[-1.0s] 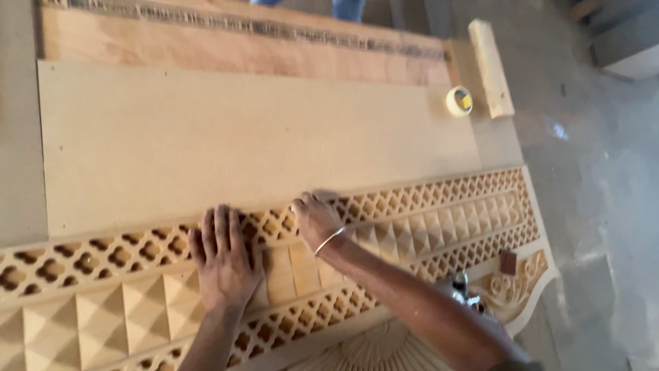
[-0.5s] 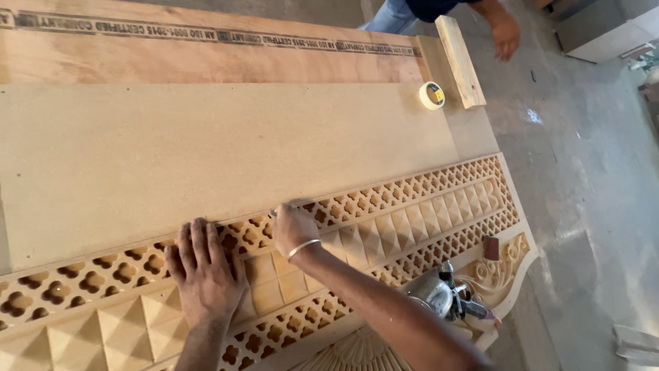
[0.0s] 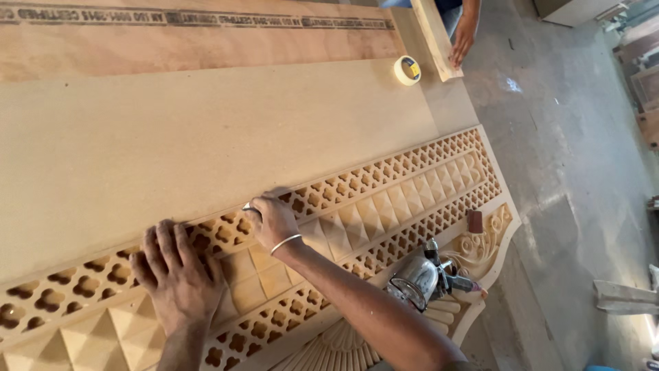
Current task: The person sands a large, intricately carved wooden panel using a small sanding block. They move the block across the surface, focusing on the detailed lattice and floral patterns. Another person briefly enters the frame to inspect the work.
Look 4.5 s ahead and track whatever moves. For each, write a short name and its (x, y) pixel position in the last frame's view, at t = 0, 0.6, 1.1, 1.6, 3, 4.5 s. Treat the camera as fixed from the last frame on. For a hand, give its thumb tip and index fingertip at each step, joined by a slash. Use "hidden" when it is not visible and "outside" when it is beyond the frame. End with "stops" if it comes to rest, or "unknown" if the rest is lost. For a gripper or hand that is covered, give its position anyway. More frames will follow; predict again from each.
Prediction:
small white sanding block: (249, 207) (245, 209) (230, 217) (243, 202) (235, 215) (245, 194)
left hand: (209, 254)/(173, 221) (208, 251)/(165, 222) (189, 239)/(142, 214) (223, 256)/(182, 229) (198, 249)/(160, 223) (199, 249)/(158, 225)
right hand: (249, 213)/(254, 214) (242, 222)/(239, 216) (237, 212)/(242, 213) (247, 205)/(254, 202) (237, 224)/(242, 221) (249, 200)/(253, 200)

